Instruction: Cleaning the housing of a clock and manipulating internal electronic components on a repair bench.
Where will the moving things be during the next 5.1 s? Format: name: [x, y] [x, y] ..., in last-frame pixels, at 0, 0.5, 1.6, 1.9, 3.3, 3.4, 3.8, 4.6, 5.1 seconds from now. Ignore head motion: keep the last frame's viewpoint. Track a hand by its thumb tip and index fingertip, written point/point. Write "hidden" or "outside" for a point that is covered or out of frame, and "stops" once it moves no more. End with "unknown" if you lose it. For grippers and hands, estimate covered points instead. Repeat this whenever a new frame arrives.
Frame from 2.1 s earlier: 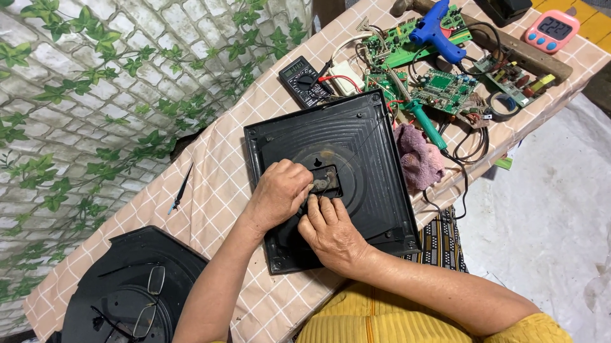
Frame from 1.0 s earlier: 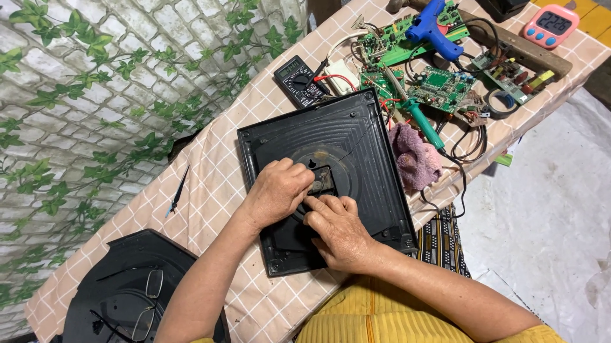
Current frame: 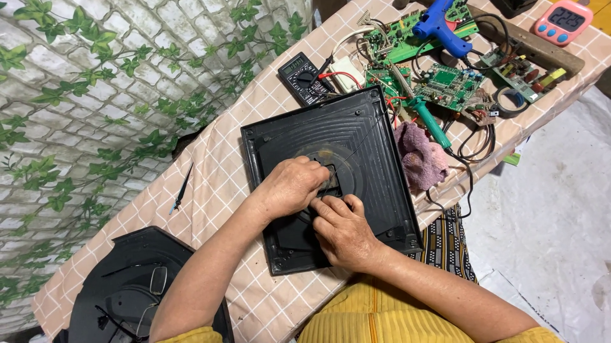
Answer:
square black clock housing: [329, 180] [329, 180] [329, 180] [329, 181] [330, 188] [331, 189] [343, 196] stops
thin black wire: [347, 158] [347, 158] [347, 158] [347, 158] [354, 141] [352, 140] [344, 143] [353, 145] [360, 145]
left hand: [322, 185]/[318, 186] [322, 186]/[320, 186] [291, 207]/[292, 198] [305, 210]/[305, 190] [272, 231]/[257, 220] [286, 236]/[254, 231] [322, 263]/[307, 255] [344, 209]/[347, 199] [352, 203]/[352, 200]
right hand: [314, 231]/[318, 229] [315, 233]/[319, 228] [321, 227]/[325, 227] [344, 235]/[343, 226] [429, 188]/[421, 169] [428, 175]/[419, 152] [429, 144]/[414, 131] [427, 153]/[427, 138] [417, 205]/[414, 192]

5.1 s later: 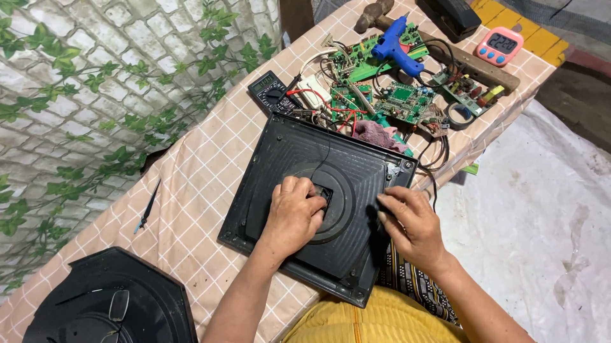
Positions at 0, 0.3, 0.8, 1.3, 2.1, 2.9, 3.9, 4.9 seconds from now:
left hand: [321, 213]/[320, 210] [324, 208]/[325, 207] [329, 214]/[327, 218] [316, 206]/[315, 209] [316, 203]/[317, 205] [309, 215]/[316, 208] [301, 206]/[305, 200] [299, 203]/[303, 202]
right hand: [381, 212]/[377, 198] [373, 217]/[369, 203] [334, 225]/[334, 213] [330, 220]/[331, 222] [324, 216]/[330, 220] [326, 210]/[329, 211] [322, 209]/[324, 207] [326, 207]/[329, 215]

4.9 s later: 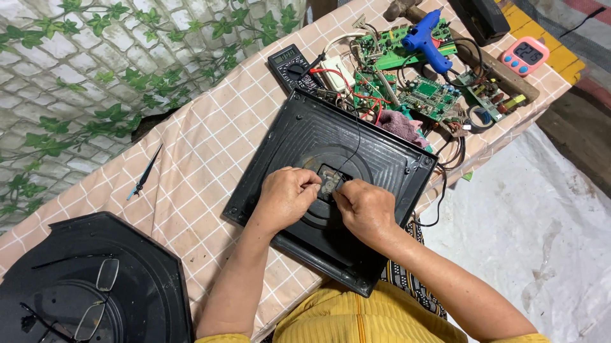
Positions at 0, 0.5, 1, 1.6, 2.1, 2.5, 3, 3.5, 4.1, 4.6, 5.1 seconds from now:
thin black wire: [357, 148] [356, 149] [354, 148] [346, 148] [342, 147] [345, 148] [350, 149] [350, 147] [351, 148] [348, 149] [344, 148]
left hand: [316, 187]/[320, 186] [317, 190]/[321, 189] [322, 199]/[325, 194] [329, 195]/[330, 197] [335, 194]/[335, 197] [332, 198]/[335, 198] [341, 201]/[346, 196] [351, 206]/[351, 189] [353, 206]/[355, 196] [350, 206]/[346, 212] [341, 208]/[338, 214]
right hand: [341, 194]/[343, 202] [331, 197]/[333, 202] [333, 197]/[332, 204] [346, 200]/[344, 197] [346, 211]/[346, 212] [349, 207]/[349, 209] [354, 198]/[353, 202] [361, 193]/[361, 194] [362, 194]/[362, 194] [355, 197]/[354, 193] [346, 205]/[345, 198]

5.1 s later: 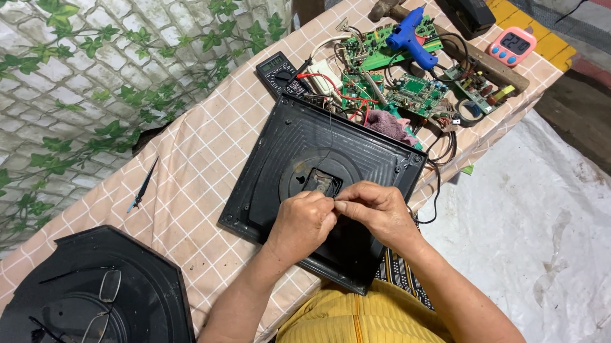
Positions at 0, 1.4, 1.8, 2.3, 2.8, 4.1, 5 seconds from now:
thin black wire: [331, 151] [343, 152] [342, 152] [345, 151] [343, 150] [339, 151] [349, 155]
left hand: [333, 210]/[330, 215] [311, 199]/[314, 194] [308, 195]/[312, 189] [309, 195]/[315, 189] [312, 197]/[318, 192] [322, 204]/[325, 198] [322, 204]/[318, 205]

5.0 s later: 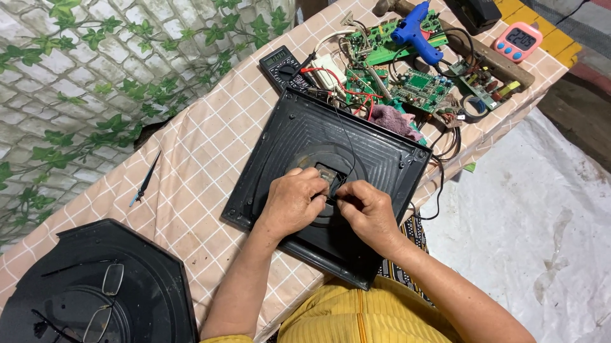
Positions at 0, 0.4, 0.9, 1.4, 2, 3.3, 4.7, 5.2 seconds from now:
square black clock housing: [327, 185] [327, 185] [327, 185] [327, 185] [327, 185] [324, 186] [322, 201] [323, 199]
thin black wire: [352, 150] [350, 148] [356, 150] [355, 147] [337, 147] [336, 143] [354, 163] [351, 163]
left hand: [325, 199]/[321, 200] [323, 197]/[321, 200] [341, 205]/[338, 197] [337, 199]/[338, 198] [335, 198]/[331, 211] [264, 163]/[252, 159] [253, 174]/[258, 168] [251, 177]/[245, 174]
right hand: [341, 200]/[337, 191] [339, 198]/[337, 190] [344, 193]/[346, 184] [343, 187]/[339, 182] [343, 202]/[339, 195] [348, 190]/[339, 185] [367, 196]/[366, 194] [361, 194]/[365, 197]

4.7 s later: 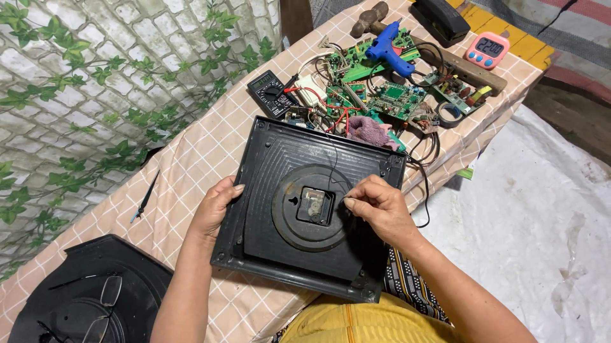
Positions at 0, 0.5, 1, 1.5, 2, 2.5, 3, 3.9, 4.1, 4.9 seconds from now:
square black clock housing: [311, 210] [315, 210] [316, 210] [188, 223] [130, 208] [174, 186] [142, 182] [202, 219] [212, 225] [229, 231]
thin black wire: [333, 170] [329, 170] [403, 89] [400, 90] hidden hidden hidden hidden hidden hidden
screwdriver with red and yellow handle: hidden hidden hidden [351, 193] [351, 193] [351, 193] [347, 190] [349, 172] [296, 202] [256, 211]
left hand: [243, 186]/[248, 181] [245, 191]/[239, 188] [251, 193]/[258, 194] [101, 248]/[109, 238] [66, 279]/[61, 277] [128, 276]/[116, 260] [79, 249]/[76, 234] [142, 277]/[136, 261] [154, 280]/[150, 267] [173, 289]/[162, 287]
right hand: [347, 200]/[347, 198] [340, 199]/[344, 202] [412, 95]/[417, 92] [410, 91]/[411, 94] [395, 122]/[391, 121] [387, 140]/[390, 128] [349, 199]/[354, 194] [366, 187]/[351, 174] [328, 213]/[306, 198] [271, 223]/[258, 207]

